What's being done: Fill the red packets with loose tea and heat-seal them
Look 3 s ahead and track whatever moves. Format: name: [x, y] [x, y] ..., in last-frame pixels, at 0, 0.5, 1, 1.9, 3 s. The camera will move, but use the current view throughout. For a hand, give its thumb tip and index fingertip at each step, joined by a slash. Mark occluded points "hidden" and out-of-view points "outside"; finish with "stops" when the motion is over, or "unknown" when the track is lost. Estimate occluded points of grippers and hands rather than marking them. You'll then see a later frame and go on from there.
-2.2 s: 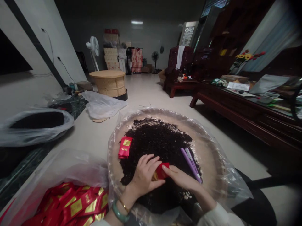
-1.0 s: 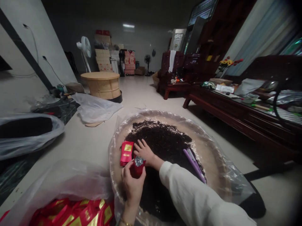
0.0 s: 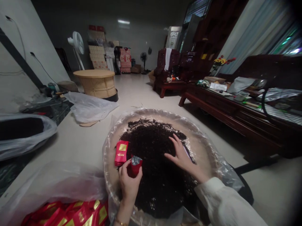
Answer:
red tea packet: [135, 166] [136, 167] [141, 165] [156, 159] [155, 161]
left hand: [138, 166]/[131, 161] [140, 166]/[132, 160] [143, 166]/[137, 158] [156, 163]/[153, 154] [157, 165]/[153, 155]
right hand: [165, 153]/[168, 138] [145, 160]/[145, 146] [149, 151]/[151, 152] [179, 135]/[168, 138] [157, 160]/[156, 167]

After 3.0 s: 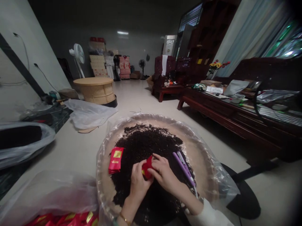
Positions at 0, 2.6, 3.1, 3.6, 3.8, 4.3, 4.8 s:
red tea packet: hidden [160, 167] [171, 164] [178, 167] [176, 173] [157, 165] [138, 167]
stack of empty red packets: [116, 160] [147, 143] [124, 164] [127, 155] [128, 151] [121, 161] [121, 161]
left hand: [150, 172]/[146, 162] [144, 144]/[147, 137] [124, 173]/[125, 165] unknown
right hand: [148, 168]/[148, 174] [165, 163]/[170, 174] [178, 162]/[177, 172] [186, 165]/[180, 172] [182, 170]/[182, 181] [156, 162]/[155, 168] [151, 144]/[153, 134]

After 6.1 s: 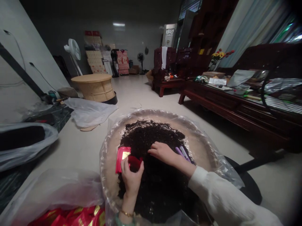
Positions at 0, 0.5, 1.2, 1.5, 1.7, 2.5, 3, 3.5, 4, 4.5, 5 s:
red tea packet: [134, 164] [132, 163] [134, 161] [134, 161] [134, 161] [148, 162] [155, 162] [155, 167] [154, 168] [154, 167] [152, 163]
handful of loose tea: hidden hidden hidden hidden hidden [167, 145] [167, 149] [166, 152] [161, 156] hidden hidden
left hand: [139, 160]/[130, 155] [138, 159]/[129, 156] [139, 159]/[129, 154] [140, 159]/[130, 155] [140, 159]/[130, 154] [152, 162]/[146, 153] [156, 165]/[151, 150] [156, 169]/[154, 162] [154, 170]/[153, 161] [156, 165]/[151, 161] [155, 165]/[148, 155]
right hand: [150, 156]/[148, 154] [146, 186]/[141, 161] [146, 158]/[149, 157] [147, 153]/[147, 144] [145, 157]/[144, 148] [167, 132]/[163, 132] [172, 138]/[166, 138] [170, 139]/[165, 140] [169, 139]/[156, 143] [169, 148]/[153, 145] [154, 164]/[153, 169]

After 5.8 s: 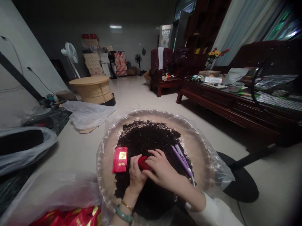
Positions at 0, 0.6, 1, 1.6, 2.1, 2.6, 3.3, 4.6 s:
red tea packet: [144, 164] [150, 162] [152, 165] [149, 163] [147, 162] [148, 163] stops
left hand: [149, 165]/[141, 155] [155, 170]/[152, 161] [158, 176]/[156, 166] [154, 171]/[151, 165] [154, 170]/[151, 161] [153, 170]/[150, 164] [154, 171]/[152, 166] [155, 170]/[153, 162]
right hand: [145, 171]/[143, 168] [153, 158]/[152, 157] [154, 170]/[152, 167] [157, 149]/[159, 148] [150, 167]/[147, 162] [160, 147]/[158, 148] [159, 150]/[160, 152] [149, 157]/[149, 160]

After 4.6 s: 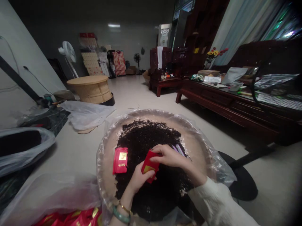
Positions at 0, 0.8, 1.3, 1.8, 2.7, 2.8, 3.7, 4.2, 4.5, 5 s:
red tea packet: [151, 165] [154, 174] [148, 167] [149, 169] [151, 174] [151, 173] [151, 175] [151, 176] [151, 175] [149, 179]
purple heat sealer: [179, 151] [179, 151] [183, 157] [175, 157] [156, 157] [157, 156] [156, 158] [156, 158] [157, 158] [154, 161]
left hand: [156, 171]/[154, 163] [158, 170]/[158, 165] [154, 165]/[152, 159] [156, 169]/[155, 161] [153, 165]/[156, 164] [151, 161]/[155, 162] [152, 162]/[156, 162] [156, 168]/[156, 166] [155, 167]/[156, 164] [148, 159]/[154, 158]
right hand: [150, 158]/[150, 161] [144, 153]/[151, 156] [180, 156]/[177, 146] unknown

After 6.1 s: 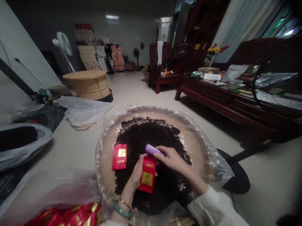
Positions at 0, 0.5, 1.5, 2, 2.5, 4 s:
red tea packet: [148, 175] [147, 173] [88, 186] hidden hidden hidden
red tea packet: hidden hidden [120, 153] [121, 153] [121, 152] [148, 170]
purple heat sealer: [156, 152] [178, 146] [183, 157] stops
left hand: [143, 154]/[151, 154] [147, 155]/[147, 157] [123, 157]/[119, 155] [124, 164]/[121, 161] [125, 162]/[121, 160] [147, 157]/[143, 149]
right hand: [155, 153]/[153, 150] [176, 143]/[178, 147] [141, 157]/[135, 153] [151, 157]/[147, 159] [149, 161]/[146, 163] [153, 158]/[147, 150]

